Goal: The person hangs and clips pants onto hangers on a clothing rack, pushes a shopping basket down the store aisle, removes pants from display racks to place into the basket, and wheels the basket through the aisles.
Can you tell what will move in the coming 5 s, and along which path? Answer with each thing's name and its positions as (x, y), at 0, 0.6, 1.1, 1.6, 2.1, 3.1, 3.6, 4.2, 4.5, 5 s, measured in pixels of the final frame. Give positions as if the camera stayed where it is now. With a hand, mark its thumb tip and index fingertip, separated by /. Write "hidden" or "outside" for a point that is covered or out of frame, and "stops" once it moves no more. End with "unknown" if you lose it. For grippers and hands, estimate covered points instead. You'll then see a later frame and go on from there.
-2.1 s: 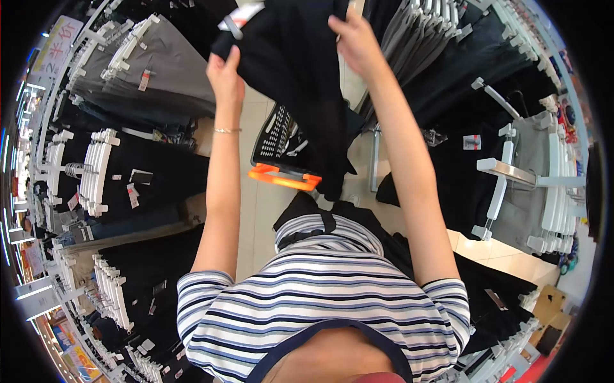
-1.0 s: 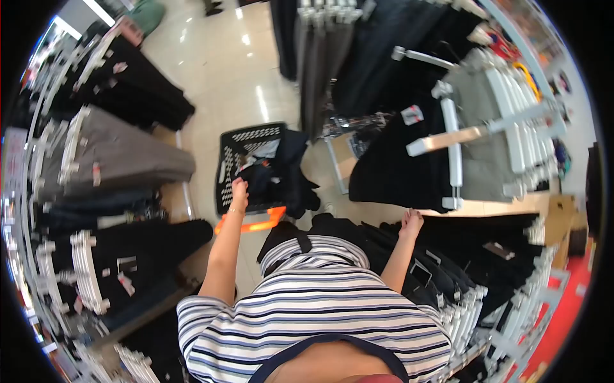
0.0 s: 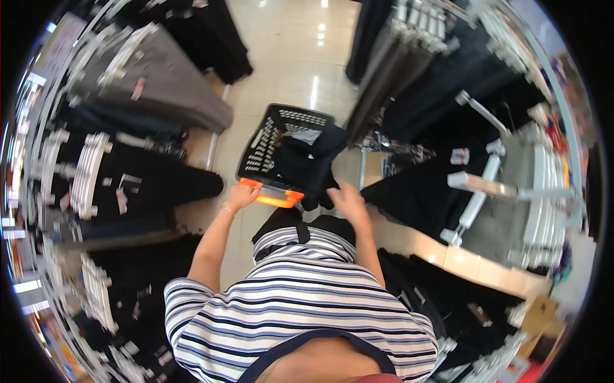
black shopping basket with orange handle: (286, 151) (233, 175) (209, 165) (183, 146) (169, 118) (186, 43) (188, 26) outside outside outside
left hand: (260, 189)/(250, 194) (271, 203)/(271, 215) (280, 180)/(279, 192) (258, 154)/(264, 167) (239, 149)/(242, 160) (212, 104)/(207, 113) (199, 86)/(195, 92) (215, 47)/(212, 51) (232, 28)/(229, 32) (259, 0)/(255, 4)
right hand: (331, 189)/(341, 183) (285, 218)/(282, 212) (287, 186)/(285, 183) (270, 149)/(268, 148) (255, 147)/(253, 144) (228, 115)/(232, 114) (210, 95)/(214, 96) (223, 56)/(225, 58) (239, 33)/(241, 35) (263, 6)/(265, 8)

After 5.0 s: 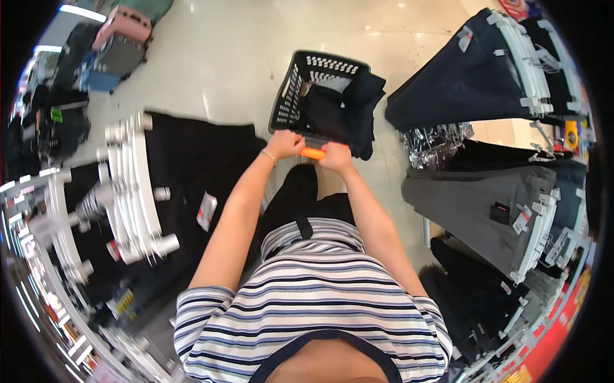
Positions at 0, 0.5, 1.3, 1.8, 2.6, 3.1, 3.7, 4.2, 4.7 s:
black shopping basket with orange handle: (319, 100) (356, 36) outside outside (484, 17) (503, 36) (520, 66) (530, 93) (535, 120)
left hand: (303, 141)/(296, 146) (323, 61)/(316, 64) (383, 3)/(375, 5) outside (471, 7)/(464, 5) (492, 23)/(486, 20) (513, 52)/(509, 47) (525, 79)/(522, 75) (531, 106)/(528, 102)
right hand: (323, 160)/(323, 155) (337, 82)/(336, 81) (389, 19)/(388, 20) (425, 3)/(426, 5) (470, 15)/(471, 17) (489, 26)/(490, 27) (508, 50)/(508, 52) (520, 77)/(520, 80) (528, 104)/(528, 107)

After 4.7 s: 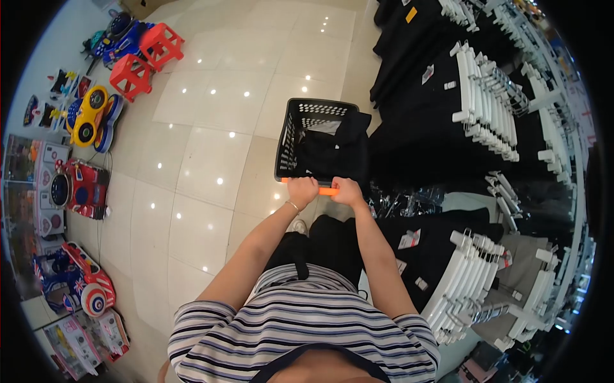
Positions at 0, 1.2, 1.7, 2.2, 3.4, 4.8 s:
black shopping basket with orange handle: (319, 140) (326, 29) (327, 10) outside outside outside
left hand: (312, 179)/(306, 187) (320, 46)/(315, 53) (321, 23)/(317, 29) outside/(322, 6) outside outside
right hand: (334, 196)/(336, 189) (340, 56)/(340, 54) (340, 33)/(344, 32) (343, 11)/(346, 11) outside outside

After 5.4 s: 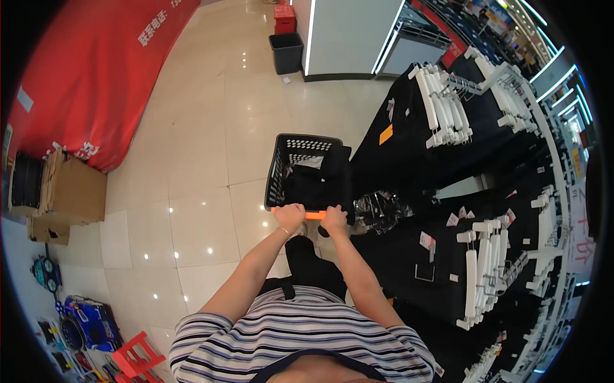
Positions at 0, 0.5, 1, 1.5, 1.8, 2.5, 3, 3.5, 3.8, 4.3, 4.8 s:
black shopping basket with orange handle: (306, 174) (318, 123) (338, 84) (363, 69) (385, 69) (421, 67) (442, 76) (465, 89) (478, 101) (495, 122) (508, 147)
left hand: (298, 204)/(294, 213) (301, 144)/(294, 153) (318, 91)/(310, 97) (345, 70)/(337, 74) (365, 67)/(358, 69) (407, 61)/(401, 63) (431, 70)/(425, 71) (454, 80)/(449, 79) (469, 90)/(465, 88) (487, 110)/(483, 108) (503, 132)/(499, 130)
right hand: (325, 220)/(329, 213) (324, 167)/(326, 165) (329, 118)/(331, 120) (351, 92)/(352, 96) (369, 85)/(370, 87) (406, 79)/(408, 82) (429, 85)/(431, 88) (449, 91)/(450, 93) (463, 99)/(463, 102) (482, 116)/(481, 118) (495, 135)/(495, 139)

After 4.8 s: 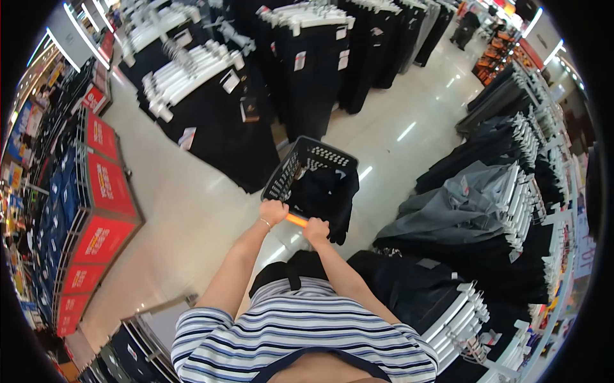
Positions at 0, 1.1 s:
black shopping basket with orange handle: (311, 179) (381, 90)
left hand: (284, 204)/(278, 210) (356, 92)/(349, 95)
right hand: (307, 228)/(311, 225) (366, 114)/(368, 115)

